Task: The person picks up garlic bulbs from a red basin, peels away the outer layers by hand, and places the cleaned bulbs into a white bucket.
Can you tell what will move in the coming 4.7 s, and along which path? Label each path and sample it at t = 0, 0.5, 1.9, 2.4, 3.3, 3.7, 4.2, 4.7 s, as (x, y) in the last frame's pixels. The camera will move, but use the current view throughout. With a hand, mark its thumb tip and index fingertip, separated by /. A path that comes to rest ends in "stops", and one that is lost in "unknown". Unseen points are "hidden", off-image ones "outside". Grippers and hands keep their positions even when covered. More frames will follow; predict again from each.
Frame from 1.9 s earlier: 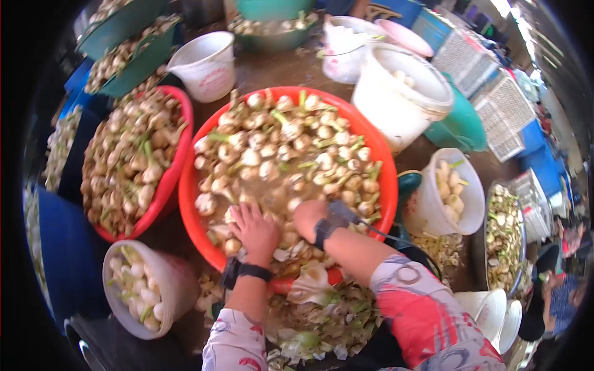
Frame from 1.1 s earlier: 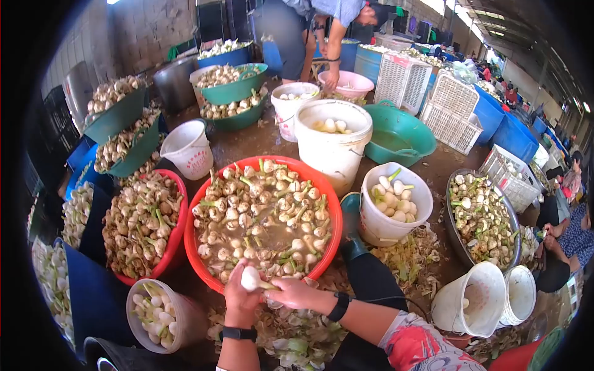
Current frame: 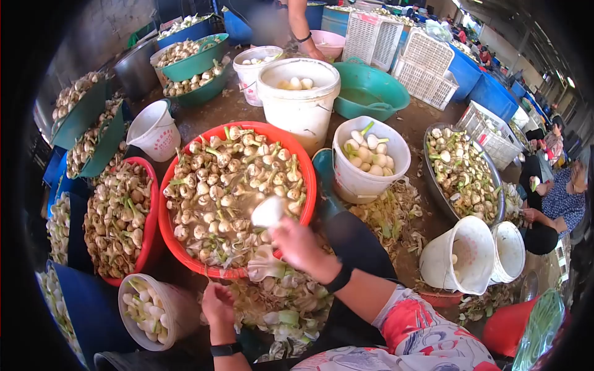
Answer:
white garlic bulb with stem: (267, 213) (373, 130) hidden hidden hidden hidden hidden hidden
garlic bulb with thick green stem: hidden hidden (225, 274) (221, 310) (236, 302) (227, 299) (225, 303) (231, 299)
left hand: (210, 283)/(217, 287) (229, 283)/(237, 286) (209, 270)/(227, 269) (217, 312)/(224, 298) (247, 310)/(229, 291) (232, 303)/(225, 290) (225, 309)/(220, 291) (239, 304)/(226, 290)
right hand: (266, 239)/(267, 238) (361, 137)/(358, 139) (246, 270)/(237, 266) (246, 273)/(244, 278) (244, 304)/(234, 290) (243, 293)/(245, 291) (257, 280)/(256, 277) (245, 295)/(247, 292)

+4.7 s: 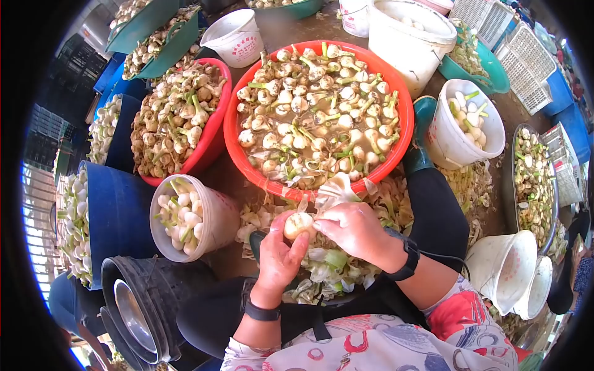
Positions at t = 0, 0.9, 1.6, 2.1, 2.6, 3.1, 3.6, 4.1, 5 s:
garlic bulb with thick green stem: (299, 226) (272, 236) (286, 236) (284, 228) (320, 249) (294, 229) (308, 243) (297, 234) (298, 223)
left hand: (306, 235)/(295, 213) (248, 220)/(282, 224) (268, 221)/(300, 211) (268, 214)/(281, 218) (259, 212)/(301, 210) (281, 225)/(296, 209) (319, 245)/(314, 238) (287, 230)/(298, 209) (281, 223)/(291, 206)
right hand: (320, 226)/(323, 222) (322, 237)/(324, 240) (357, 178)/(353, 185) (314, 241)/(315, 245) (321, 225)/(321, 223) (322, 223)/(319, 221) (321, 249)/(328, 247) (338, 206)/(328, 218) (318, 242)/(327, 248)

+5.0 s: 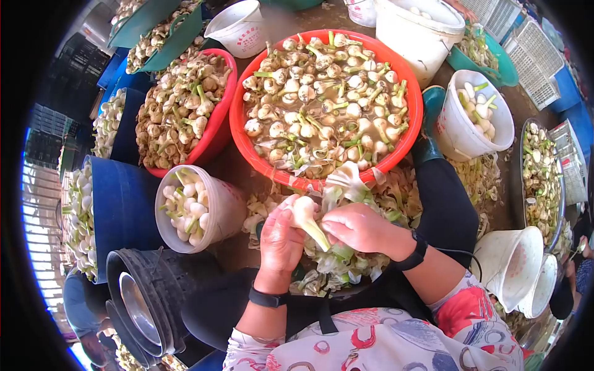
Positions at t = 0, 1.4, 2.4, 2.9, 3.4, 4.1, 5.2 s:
garlic bulb with thick green stem: (305, 212) (224, 207) hidden hidden hidden hidden hidden
round garlic bulb with green stem: hidden hidden hidden hidden (325, 161) (312, 212) (310, 236)
left hand: (287, 212)/(298, 195) (206, 211)/(217, 201) (253, 193)/(260, 188) (277, 176)/(283, 173) (306, 182)/(303, 170) (298, 204)/(307, 199) (290, 218)/(318, 220)
right hand: (325, 232)/(334, 238) (332, 212)/(333, 202) (330, 220)/(328, 215) (299, 140)/(300, 133) (325, 142)/(314, 151) (326, 214)/(332, 213) (332, 243)/(335, 241)

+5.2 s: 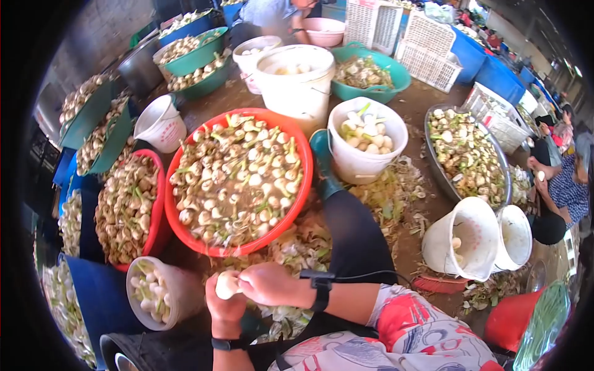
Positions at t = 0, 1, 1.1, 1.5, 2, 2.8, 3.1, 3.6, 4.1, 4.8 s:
round garlic bulb with green stem: (227, 285) (235, 277) (245, 281) (259, 280) (263, 278) (258, 271) (256, 271) (221, 274) (147, 313) (147, 313)
small white pointed sliver: hidden hidden hidden hidden hidden (228, 260) (229, 284) (210, 287) (175, 288) (199, 269)
left hand: (213, 276)/(230, 272) (235, 278)/(225, 266) (236, 281)/(232, 263) (236, 295)/(228, 271) (246, 291)/(235, 274) (243, 283)/(225, 271) (240, 283)/(223, 270) (219, 278)/(226, 271) (180, 277)/(185, 273) (204, 268)/(203, 263)
right hand: (242, 285)/(246, 284) (238, 260)/(243, 263) (254, 236)/(252, 244) (260, 217)/(260, 220) (242, 280)/(237, 276) (235, 269)/(235, 271) (234, 269)/(233, 265) (244, 255)/(246, 251) (254, 234)/(255, 229) (251, 226)/(255, 223)

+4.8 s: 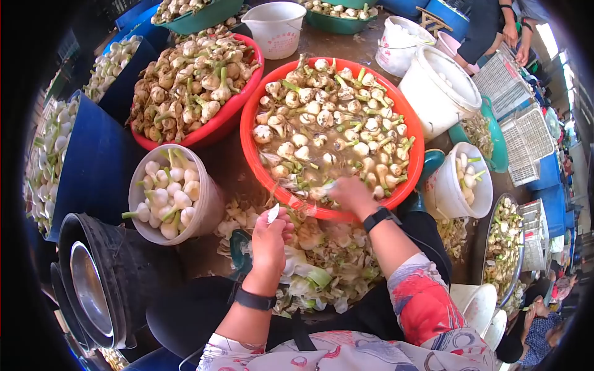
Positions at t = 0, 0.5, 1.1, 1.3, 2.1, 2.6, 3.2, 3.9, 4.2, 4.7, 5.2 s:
handful of wet garlic peels: (320, 192) (358, 196) (388, 215) (388, 203) (266, 256) (428, 191) (390, 209) (400, 213) (407, 213) (429, 233) hidden
small white pointed sliver: (273, 213) (299, 268) outside outside outside outside outside outside outside outside hidden
left hand: (282, 217)/(282, 209) (309, 274)/(312, 263) outside/(398, 369) outside/(305, 367) outside/(341, 366) outside outside outside outside outside outside
right hand: (337, 193)/(340, 192) (363, 206)/(364, 190) (385, 222)/(386, 217) (384, 215)/(385, 205) (271, 265)/(267, 256) (434, 200)/(426, 187) (402, 217)/(395, 204) (411, 225)/(401, 209) (422, 220)/(405, 204) (441, 238)/(431, 224) (399, 236)/(403, 218)

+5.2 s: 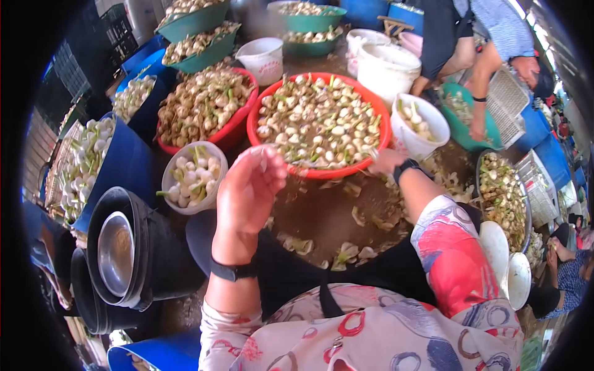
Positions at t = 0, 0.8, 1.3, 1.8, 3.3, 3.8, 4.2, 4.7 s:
left hand: (255, 153)/(267, 157) (210, 121)/(211, 126) (226, 125)/(230, 128) (287, 114)/(297, 120) (298, 134)/(293, 131) (314, 151)/(297, 143) (296, 150)/(293, 151) (311, 156)/(297, 153)
right hand: (369, 170)/(371, 159) (247, 189)/(257, 178) (283, 230)/(284, 231) (341, 236)/(341, 234) (358, 140)/(356, 138) (329, 139)/(331, 131) (349, 108)/(348, 110) (344, 120)/(343, 121)

